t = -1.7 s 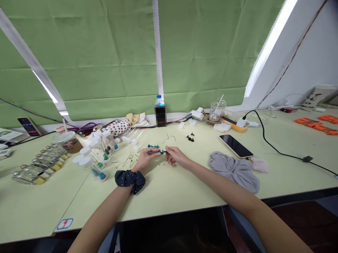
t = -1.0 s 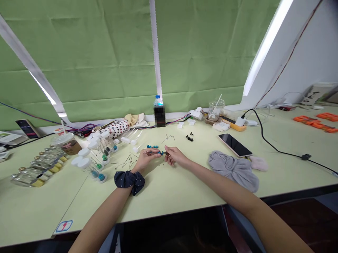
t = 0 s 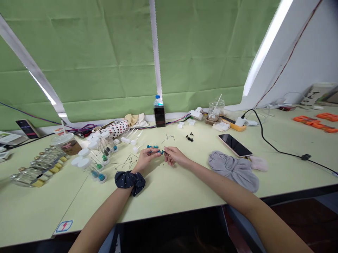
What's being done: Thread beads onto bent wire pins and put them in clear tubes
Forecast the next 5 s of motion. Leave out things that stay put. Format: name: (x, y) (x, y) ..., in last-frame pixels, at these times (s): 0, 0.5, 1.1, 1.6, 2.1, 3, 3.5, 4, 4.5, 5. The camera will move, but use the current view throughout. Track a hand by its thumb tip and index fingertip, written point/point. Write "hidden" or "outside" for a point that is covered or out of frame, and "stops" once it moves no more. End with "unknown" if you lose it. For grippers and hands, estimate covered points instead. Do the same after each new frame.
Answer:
wire pin with teal beads: (162, 153) (161, 151) (162, 153) (160, 150) (161, 151) (165, 166) (162, 163) stops
left hand: (160, 154)/(160, 152) (159, 153)/(158, 150) (160, 155)/(160, 153) (158, 152)/(157, 150) (159, 153)/(158, 151) (163, 169)/(160, 167) (160, 166)/(158, 164) stops
right hand: (164, 147)/(165, 155) (163, 149)/(165, 156) (164, 147)/(166, 153) (162, 151)/(164, 156) (164, 151)/(163, 149) (166, 159)/(168, 166) (166, 163)/(166, 169) (167, 165)/(163, 161) (165, 166)/(164, 166) (167, 165)/(164, 165)

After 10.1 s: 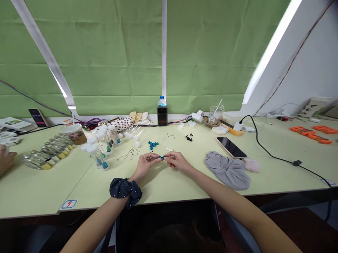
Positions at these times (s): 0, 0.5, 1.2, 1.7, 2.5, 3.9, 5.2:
wire pin with teal beads: (162, 158) (160, 157) (161, 159) (164, 159) (181, 140) (162, 150) (154, 147)
clear tube: (169, 149) (169, 149) (169, 149) (169, 149) (169, 149) (166, 148) (161, 146)
left hand: (161, 160)/(159, 157) (161, 159)/(161, 157) (163, 161)/(165, 154) (146, 146)/(143, 141) (159, 153)/(163, 146) (161, 152)/(164, 146) (155, 150)/(157, 145)
right hand: (166, 158)/(164, 159) (166, 158)/(164, 151) (171, 150)/(167, 150) (175, 146)/(170, 150) (196, 134)/(190, 138) (178, 142)/(171, 147) (172, 143)/(171, 142)

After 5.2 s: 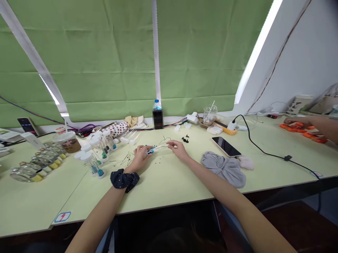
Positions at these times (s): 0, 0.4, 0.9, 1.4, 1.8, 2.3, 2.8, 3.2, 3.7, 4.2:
wire pin with teal beads: (151, 151) (152, 152) (146, 149) (143, 146) (140, 143) (145, 148) (152, 150) (153, 151) stops
clear tube: (157, 149) (159, 149) (150, 143) (145, 140) (141, 137) (149, 142) (159, 147) (160, 149) stops
white tube cap: (177, 129) (177, 129) (177, 129) (177, 129) (176, 130) (172, 137) (171, 143) (170, 145) stops
left hand: (151, 154)/(153, 148) (153, 154)/(154, 148) (148, 149)/(147, 144) unknown
right hand: (168, 145)/(167, 145) (168, 144)/(168, 145) (183, 141)/(182, 137) (171, 138)/(171, 133) (177, 132)/(177, 130) (169, 136)/(171, 134) (169, 148)/(167, 140) (169, 150)/(166, 143) stops

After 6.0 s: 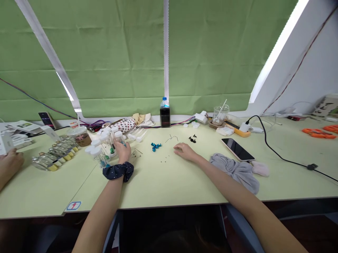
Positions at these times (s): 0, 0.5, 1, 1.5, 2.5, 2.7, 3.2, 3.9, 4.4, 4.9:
bent wire pin: hidden hidden hidden (139, 152) (151, 146) (163, 147) (170, 150) (171, 146) (168, 148) (168, 148)
right hand: (175, 152)/(173, 150) (174, 151)/(172, 150) (173, 147)/(171, 147) (172, 146)/(169, 145) (169, 148)/(167, 143) (166, 149)/(164, 145) (171, 143)/(170, 145) (174, 143)/(176, 144) (172, 145)/(174, 146) (172, 144)/(174, 146)

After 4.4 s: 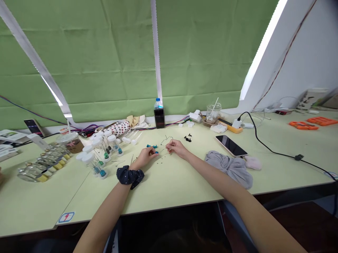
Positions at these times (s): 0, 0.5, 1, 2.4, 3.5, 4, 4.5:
bent wire pin: (164, 149) (164, 149) (161, 149) (150, 143) stops
teal bead: (156, 153) (157, 153) (156, 153) (149, 150) stops
left hand: (159, 154)/(156, 155) (160, 155)/(156, 155) (160, 155)/(158, 151) (151, 145)/(152, 147) stops
right hand: (167, 146)/(169, 147) (167, 145)/(169, 146) (165, 146)/(168, 146) (177, 142)/(175, 135) (175, 150)/(173, 150) (177, 151)/(174, 149) (174, 148)/(175, 150)

